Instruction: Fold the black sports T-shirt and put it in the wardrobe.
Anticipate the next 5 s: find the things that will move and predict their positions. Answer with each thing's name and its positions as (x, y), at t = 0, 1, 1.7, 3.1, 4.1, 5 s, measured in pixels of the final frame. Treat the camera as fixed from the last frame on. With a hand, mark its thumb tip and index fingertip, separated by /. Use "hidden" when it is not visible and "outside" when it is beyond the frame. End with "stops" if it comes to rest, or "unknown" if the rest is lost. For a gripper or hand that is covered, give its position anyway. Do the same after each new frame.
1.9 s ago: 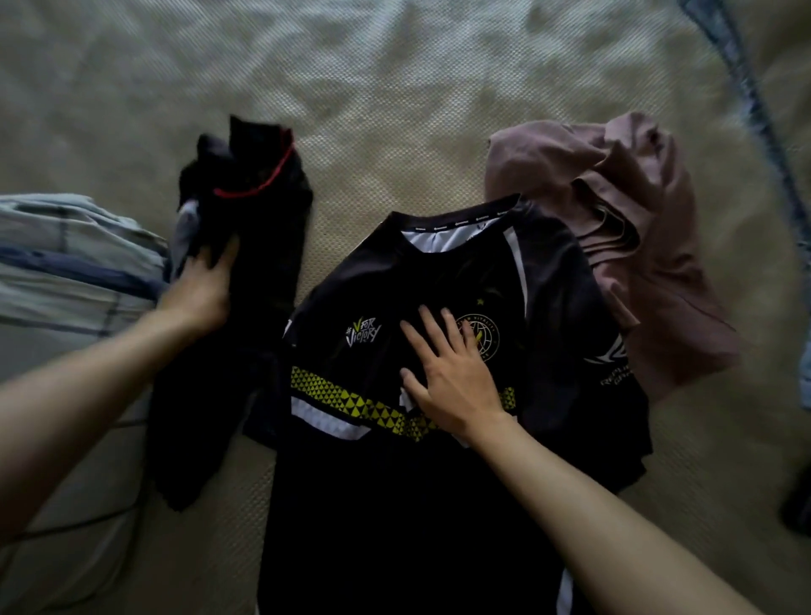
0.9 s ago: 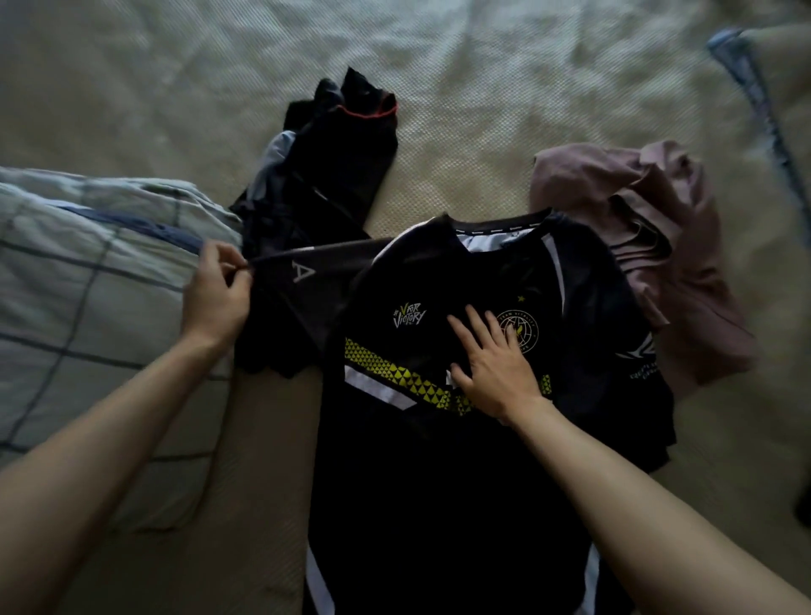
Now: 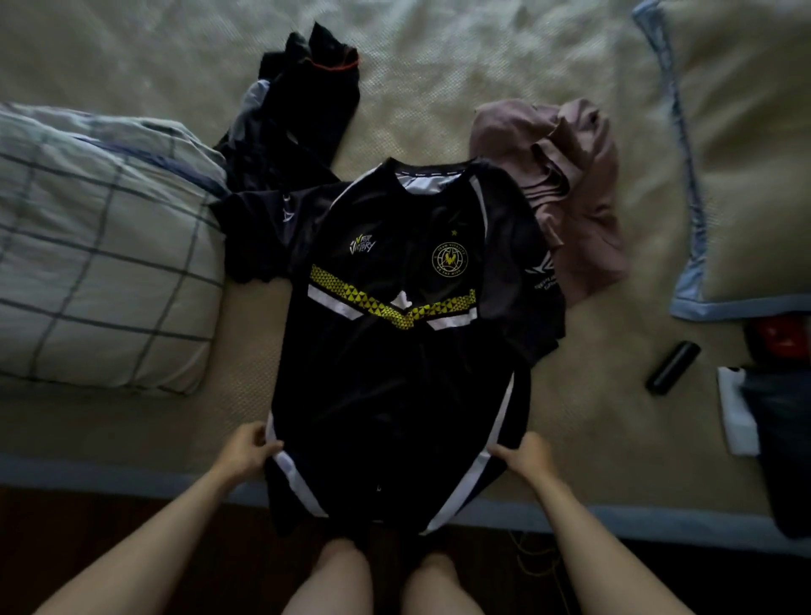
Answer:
black sports T-shirt with yellow chevron: (403, 349) (392, 349) (394, 345) (389, 361) (397, 326) (416, 341)
crumpled pink garment: (560, 190) (560, 190) (560, 190) (560, 190) (557, 123) (560, 126)
left hand: (279, 446)/(274, 450) (250, 458)/(252, 461) (256, 467)/(247, 481) (315, 290)/(303, 280) (478, 264)/(483, 231) (481, 189)/(477, 198)
right hand: (487, 447)/(509, 452) (507, 525)/(524, 537) (477, 486)/(503, 512) (505, 298)/(547, 283) (551, 161)/(592, 151) (580, 268)/(585, 279)

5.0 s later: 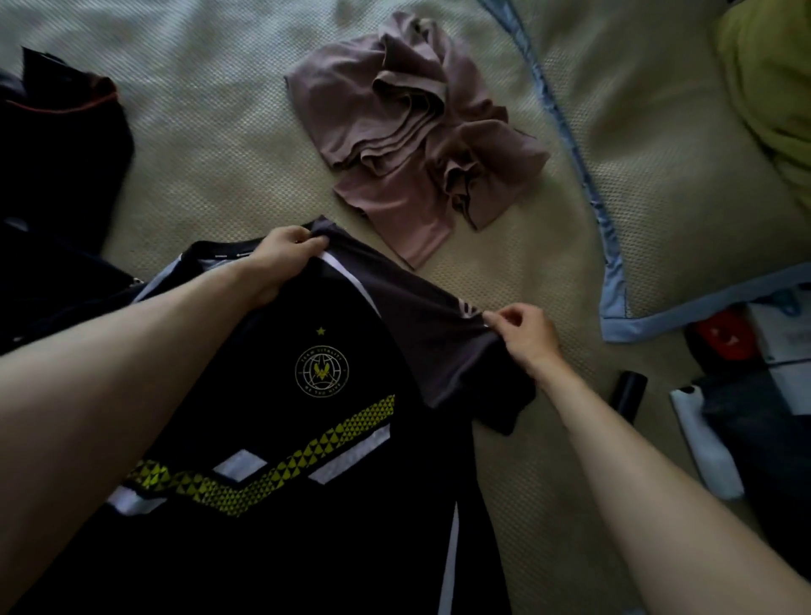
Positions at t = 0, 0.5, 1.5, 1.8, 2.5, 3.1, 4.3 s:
black sports T-shirt with yellow chevron: (260, 507) (265, 523) (273, 519) (264, 517) (286, 545) (259, 523) (238, 543)
left hand: (326, 240)/(323, 254) (350, 256)/(350, 265) (385, 305)/(395, 269) (409, 419)/(421, 372) outside outside outside
right hand: (482, 313)/(493, 325) (511, 360)/(515, 365) (530, 375)/(563, 360) (530, 429)/(554, 433) (438, 584)/(471, 555) (218, 518)/(235, 513) (4, 449)/(25, 438)

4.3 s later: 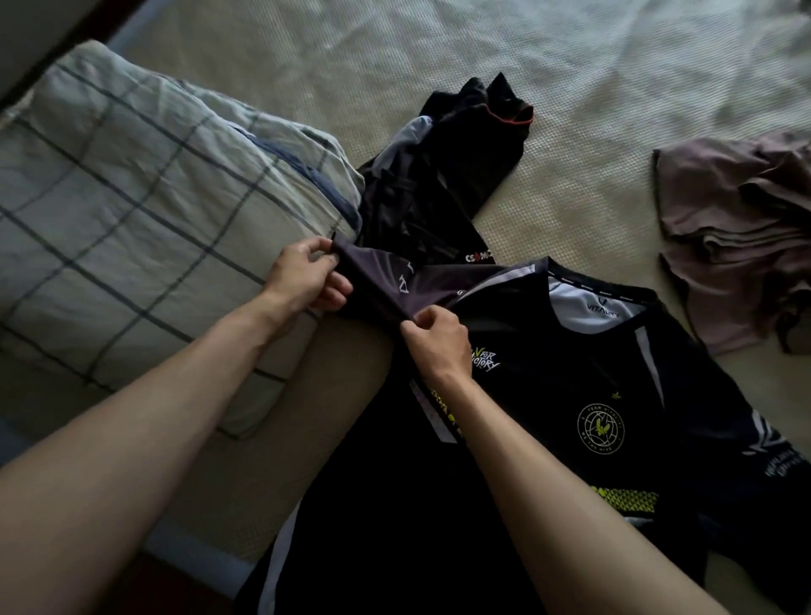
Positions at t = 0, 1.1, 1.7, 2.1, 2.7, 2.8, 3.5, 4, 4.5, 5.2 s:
black sports T-shirt with yellow chevron: (513, 488) (486, 459) (492, 460) (493, 474) (495, 484) (495, 483) (508, 462) (511, 469) (505, 477) (477, 489)
left hand: (332, 255)/(340, 254) (324, 222)/(322, 229) (352, 277)/(330, 250) (371, 253)/(363, 238) (496, 310)/(512, 275) (540, 332)/(557, 290) (551, 237)/(550, 236) (581, 319)/(579, 306) (599, 315)/(588, 307) (462, 302)/(470, 266)
right hand: (406, 324)/(410, 323) (442, 247)/(447, 249) (443, 247)/(458, 234) (506, 262)/(518, 258) (656, 311)/(676, 303) (649, 331)/(679, 330) (670, 292)/(664, 290) (637, 301)/(657, 324) (676, 314)/(675, 328) (787, 500)/outside

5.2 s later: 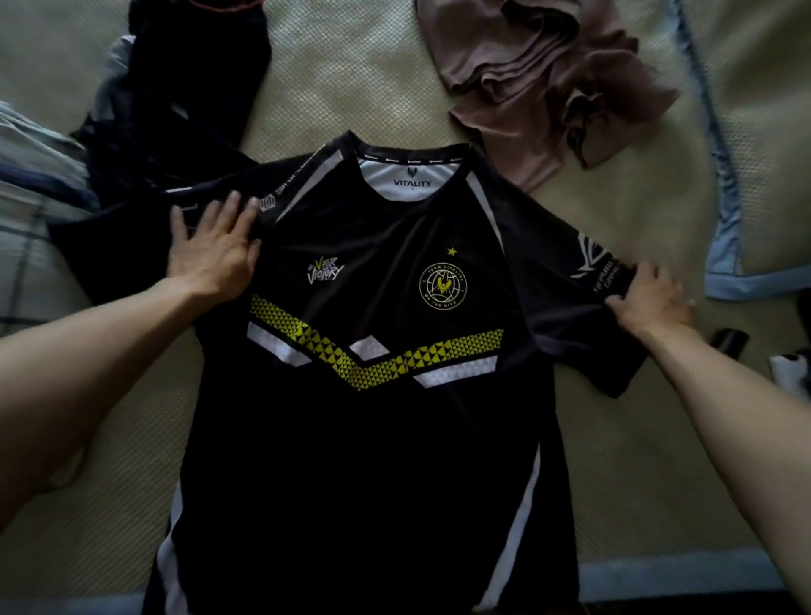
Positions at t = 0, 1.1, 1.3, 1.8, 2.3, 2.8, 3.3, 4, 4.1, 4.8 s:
black sports T-shirt with yellow chevron: (367, 412) (454, 417) (444, 394) (452, 373) (472, 349) (468, 362) (479, 375) (493, 409) (500, 417) (492, 411)
left hand: (254, 241)/(248, 198) (519, 231)/(533, 218) (448, 242)/(466, 196) (441, 190)/(426, 175) (477, 134)/(480, 132) (543, 295)/(549, 282) (537, 431)/(541, 413) outside outside outside/(499, 594)
right hand: (610, 300)/(644, 273) (562, 332)/(569, 322) (597, 320)/(582, 337) (589, 347)/(594, 342) (681, 289)/(668, 296) (625, 321)/(655, 336) (636, 369)/(644, 364) (541, 610)/(537, 591) (563, 604)/(570, 590) outside

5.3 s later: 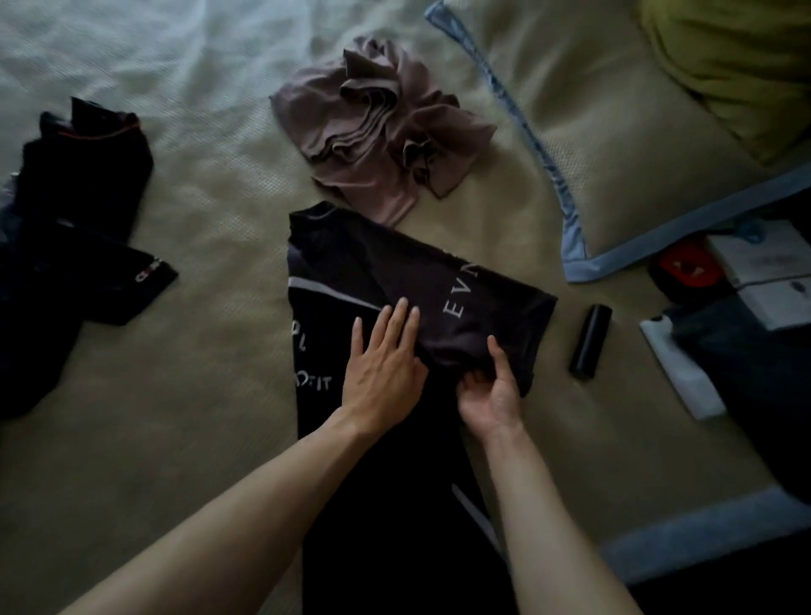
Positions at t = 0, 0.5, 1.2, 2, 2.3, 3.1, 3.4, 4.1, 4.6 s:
black sports T-shirt with yellow chevron: (387, 412) (391, 372) (370, 370) (387, 479) (392, 488) (384, 466) (386, 474) (391, 554) (396, 548)
left hand: (417, 361)/(412, 309) (438, 289)/(440, 256) (320, 216)/(316, 205) (309, 480)/(329, 466) (331, 393)/(323, 369) (285, 381)/(271, 388) (314, 378)/(309, 364) (331, 594)/(336, 554) (334, 560)/(283, 526)
right hand: (482, 340)/(464, 338) (480, 290)/(488, 281) (395, 257)/(397, 250) (459, 430)/(439, 398) (409, 404)/(412, 352) (423, 372)/(448, 355) (405, 377)/(410, 356) outside/(357, 537) (446, 522)/(489, 503)

